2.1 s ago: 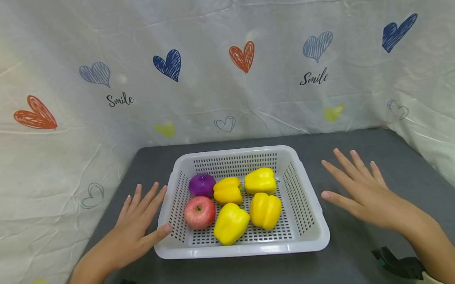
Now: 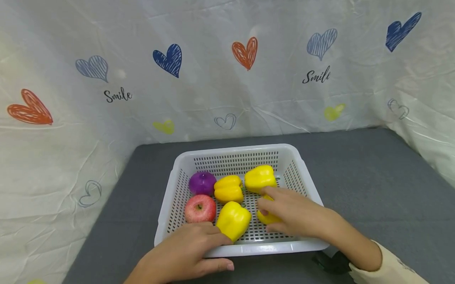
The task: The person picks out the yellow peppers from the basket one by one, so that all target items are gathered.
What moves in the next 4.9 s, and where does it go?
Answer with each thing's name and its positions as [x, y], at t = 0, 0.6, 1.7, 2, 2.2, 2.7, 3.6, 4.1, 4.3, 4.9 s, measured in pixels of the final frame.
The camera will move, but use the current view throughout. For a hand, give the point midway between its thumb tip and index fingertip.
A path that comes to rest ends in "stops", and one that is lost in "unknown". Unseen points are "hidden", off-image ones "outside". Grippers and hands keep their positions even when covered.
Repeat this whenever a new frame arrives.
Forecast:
yellow bell pepper: [270, 211] [273, 212] [275, 215] [274, 215] [274, 215] [274, 216] [276, 215] [279, 210] [282, 206] [294, 196]
left hand: [230, 257] [224, 260] [215, 249] stops
right hand: [262, 223] [266, 219] [268, 226] [267, 225] [266, 225] [267, 226] [270, 226] [274, 219] [276, 215] [292, 205]

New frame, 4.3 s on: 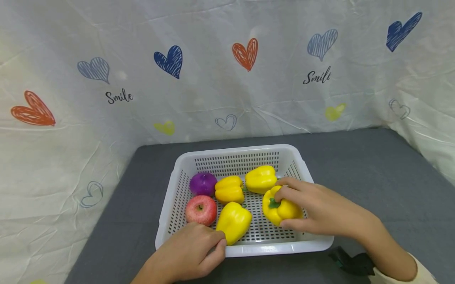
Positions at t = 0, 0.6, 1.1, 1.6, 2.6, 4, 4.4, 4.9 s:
yellow bell pepper: [282, 207] [294, 197] [312, 186] [330, 180] [333, 183] [328, 189] [330, 189] [317, 181]
right hand: [277, 216] [293, 206] [315, 197] [333, 192] [334, 190] [327, 194] [329, 193] [325, 189]

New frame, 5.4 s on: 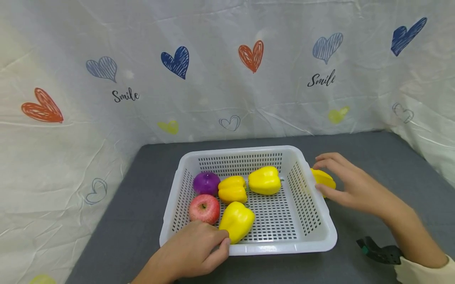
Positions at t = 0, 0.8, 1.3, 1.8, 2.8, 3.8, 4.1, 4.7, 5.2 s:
yellow bell pepper: [264, 181] [264, 181] [265, 180] [268, 185] [275, 189] stops
right hand: [314, 181] [276, 182] [269, 187] stops

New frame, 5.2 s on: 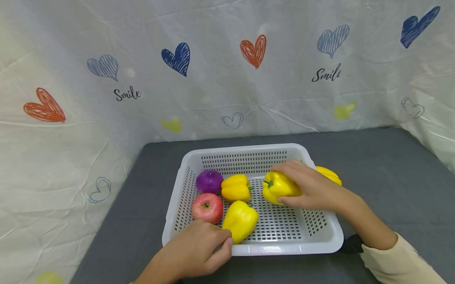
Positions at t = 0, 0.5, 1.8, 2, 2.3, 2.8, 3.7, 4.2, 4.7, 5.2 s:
yellow bell pepper: [282, 188] [287, 188] [319, 175] [328, 174] [338, 174] [357, 166] [361, 174] [359, 178] stops
right hand: [273, 186] [279, 186] [320, 178] [329, 176] [340, 175] [358, 169] [360, 176] [359, 178] stops

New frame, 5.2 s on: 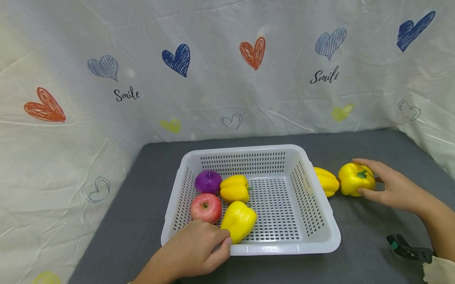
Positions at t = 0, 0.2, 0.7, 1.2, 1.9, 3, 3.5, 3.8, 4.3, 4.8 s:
yellow bell pepper: [239, 221] [239, 221] [239, 221] [239, 221] [239, 221] [247, 218] [255, 216] [261, 216] [276, 211] [275, 213]
right hand: [354, 176] [354, 176] [333, 180] [291, 200] [246, 230] [248, 226] [254, 222] [260, 220] [271, 216] [270, 217]

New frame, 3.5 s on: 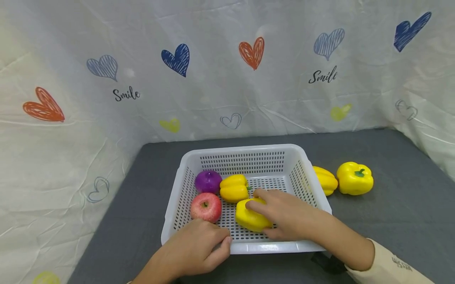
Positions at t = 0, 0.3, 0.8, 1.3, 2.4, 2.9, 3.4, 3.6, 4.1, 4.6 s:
yellow bell pepper: [255, 215] [261, 214] [275, 210] [274, 212] [273, 203] [270, 203] [268, 203] [268, 202] [280, 197] [306, 195]
right hand: [253, 221] [259, 219] [271, 215] [269, 216] [265, 199] [264, 206] [264, 205] [264, 203] [278, 201] [305, 201]

